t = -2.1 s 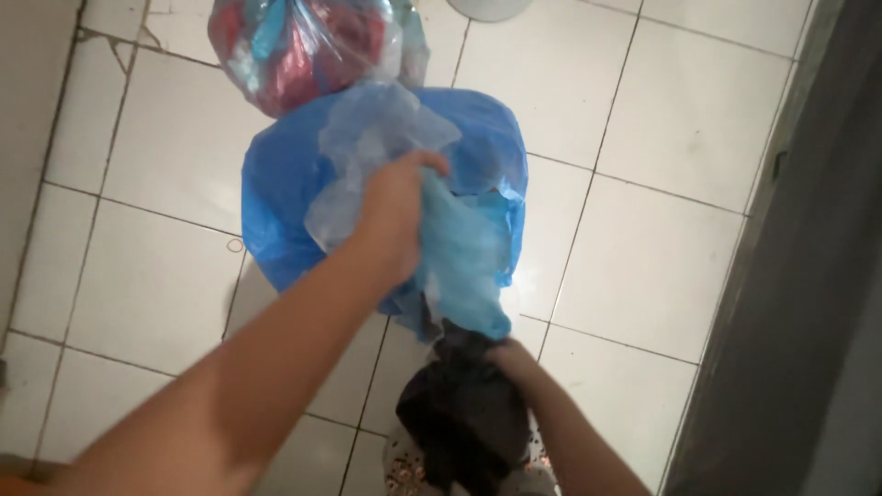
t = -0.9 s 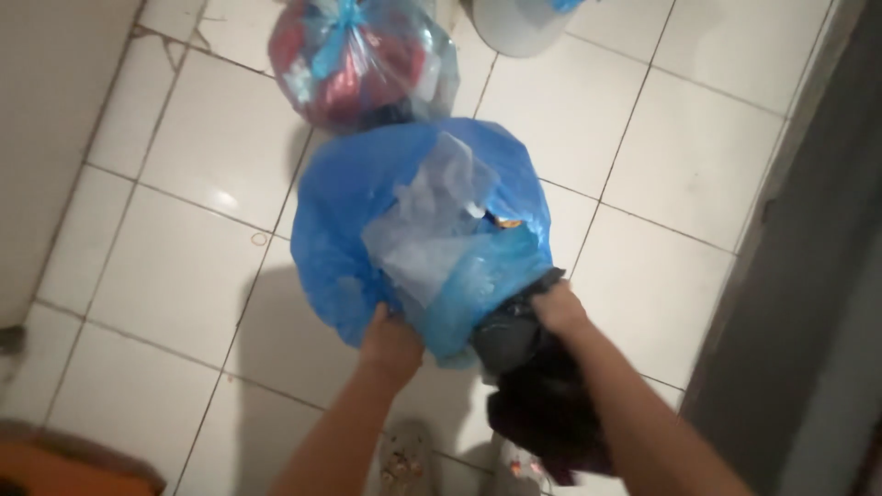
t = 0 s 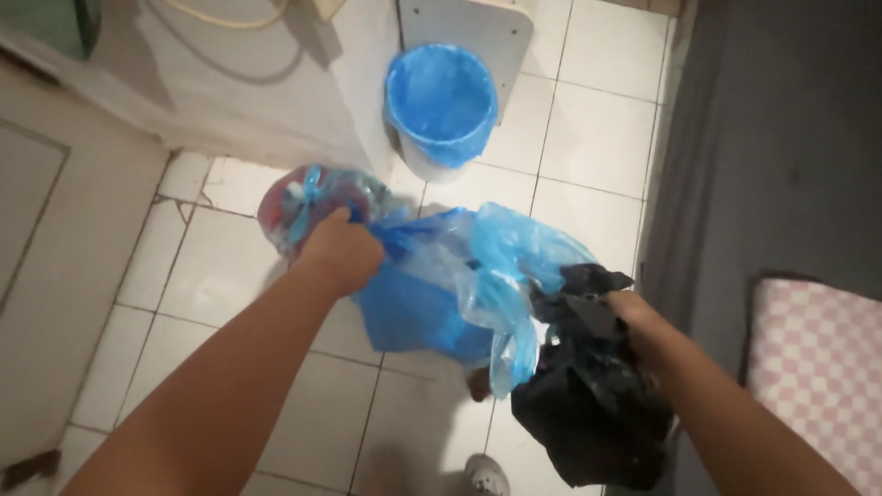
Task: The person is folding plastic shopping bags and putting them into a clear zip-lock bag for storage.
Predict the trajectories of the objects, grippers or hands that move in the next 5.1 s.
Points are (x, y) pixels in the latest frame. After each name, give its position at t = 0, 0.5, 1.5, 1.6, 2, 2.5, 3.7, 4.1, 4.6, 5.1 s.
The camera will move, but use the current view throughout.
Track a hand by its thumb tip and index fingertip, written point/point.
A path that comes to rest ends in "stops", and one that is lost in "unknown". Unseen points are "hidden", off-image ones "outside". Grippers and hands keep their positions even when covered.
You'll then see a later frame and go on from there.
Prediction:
large blue trash bag: (434, 289) (456, 161) (470, 208) (470, 212) (467, 224) (436, 269) (438, 263) (444, 263) (435, 269) (464, 257)
black plastic bag: (590, 379) (573, 329) (649, 391) (573, 372) stops
light blue plastic bag: (521, 269) (539, 193) (522, 256) (522, 256) (512, 251) (502, 245) (483, 280) stops
small packet of brown scraps: (480, 383) (480, 383) (480, 383) (480, 383) (480, 383) (480, 383) (487, 370) (508, 363) (484, 247) hidden
left hand: (360, 269)/(356, 275) (402, 153)/(413, 154) (414, 235)/(410, 234) (418, 240)/(416, 240) (436, 265)/(441, 274) (423, 280)/(433, 275) (421, 275)/(429, 277) (422, 276)/(428, 277) (436, 280)/(437, 279) (446, 249)/(440, 244)
right hand: (599, 301)/(586, 311) (615, 244)/(603, 250) (701, 393)/(785, 400) (671, 377)/(740, 376) (527, 291)/(536, 276) (513, 264)/(513, 257) (492, 352)/(498, 333) (521, 373)/(521, 357) (504, 265)/(507, 253) (523, 263)/(527, 242)

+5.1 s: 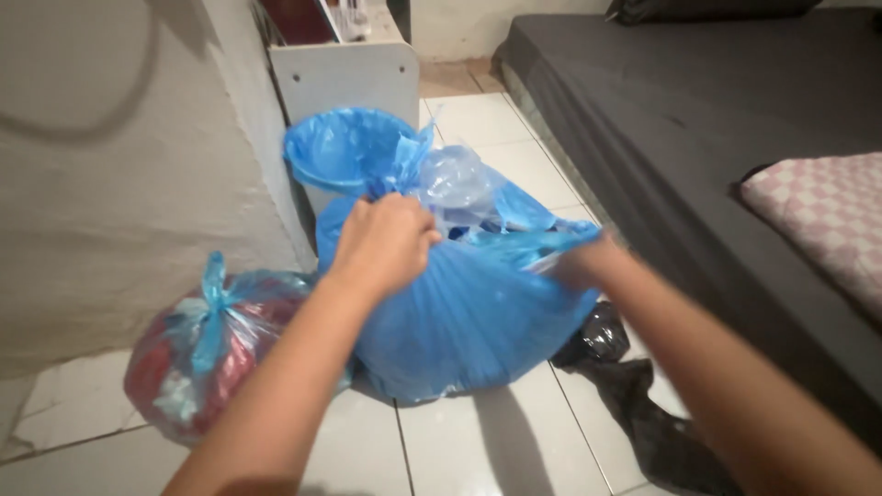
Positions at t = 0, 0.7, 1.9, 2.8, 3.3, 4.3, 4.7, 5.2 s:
black plastic bag: (641, 406) (652, 425) (282, 100) (304, 219) (252, 247) (272, 271) stops
translucent bag with red contents: (214, 351) (214, 351) (214, 351) (252, 361) (250, 365) (246, 370) (242, 369) (236, 372)
white plastic lid: (668, 394) (668, 394) (489, 173) (513, 264) stops
left hand: (436, 240)/(425, 241) (476, 278)/(483, 238) (254, 134)/(269, 113) (219, 298)/(218, 292) (196, 321)/(202, 307) (202, 320)/(200, 308) (191, 315)/(187, 307) (178, 316)/(176, 302)
right hand: (526, 265)/(514, 241) (639, 447)/(640, 362) (523, 162)/(514, 167) (330, 232)/(331, 205) (226, 303)/(245, 264) (209, 318)/(216, 309) (220, 312)/(230, 304) (222, 310)/(231, 305)

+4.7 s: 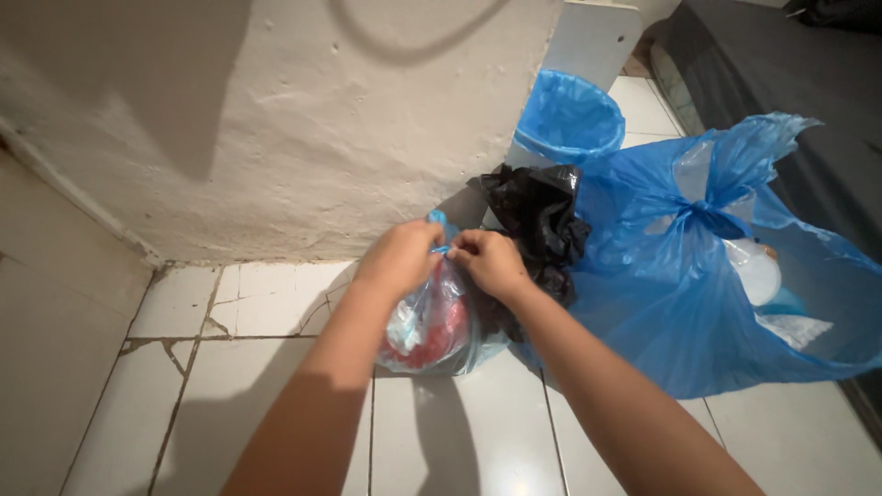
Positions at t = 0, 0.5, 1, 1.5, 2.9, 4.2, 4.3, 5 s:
black plastic bag: (537, 227) (537, 227) (537, 227) (537, 227) (549, 254) (476, 326) (430, 206) (431, 236)
translucent bag with red contents: (430, 310) (429, 312) (429, 316) (424, 318) (422, 289) (441, 293) (420, 290) (429, 297)
left hand: (439, 253)/(434, 244) (441, 253)/(436, 238) (424, 272)/(428, 259) (421, 260)/(424, 260) (371, 198)/(372, 201) (484, 215)/(493, 203) (518, 231)/(523, 197) (435, 183)/(412, 119)
right hand: (451, 255)/(456, 248) (454, 253)/(457, 249) (443, 260)/(444, 256) (441, 257)/(438, 249) (526, 315)/(528, 200) (468, 203)/(488, 182) (490, 232)/(510, 193) (550, 198)/(529, 190)

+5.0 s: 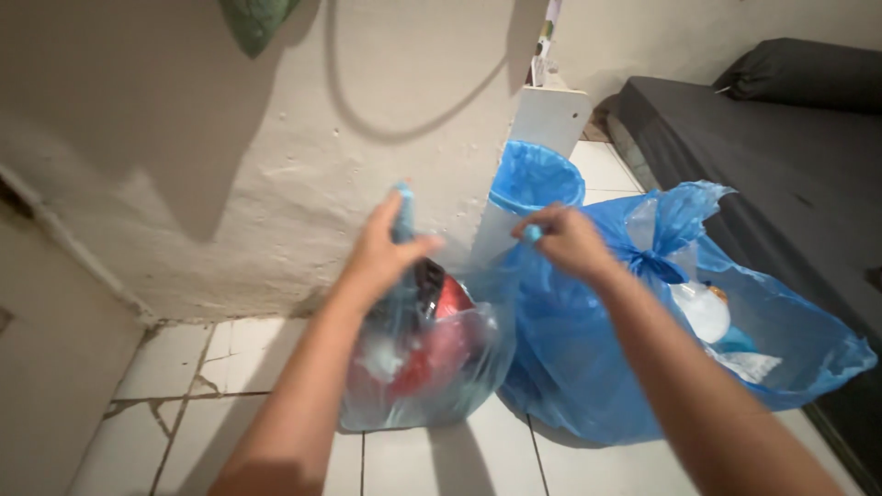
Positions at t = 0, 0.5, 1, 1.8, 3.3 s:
black plastic bag: (425, 287) (445, 309) (441, 308) (434, 306) hidden
translucent bag with red contents: (425, 344) (432, 350) (432, 346) (432, 344) (450, 356)
left hand: (428, 240)/(407, 186) (462, 248)/(462, 268) (453, 268)/(456, 272) (411, 295)/(403, 299) (441, 277)/(453, 266)
right hand: (530, 250)/(511, 244) (477, 272)/(467, 259) (474, 265)/(468, 255) (477, 274)/(486, 268) (447, 270)/(438, 262)

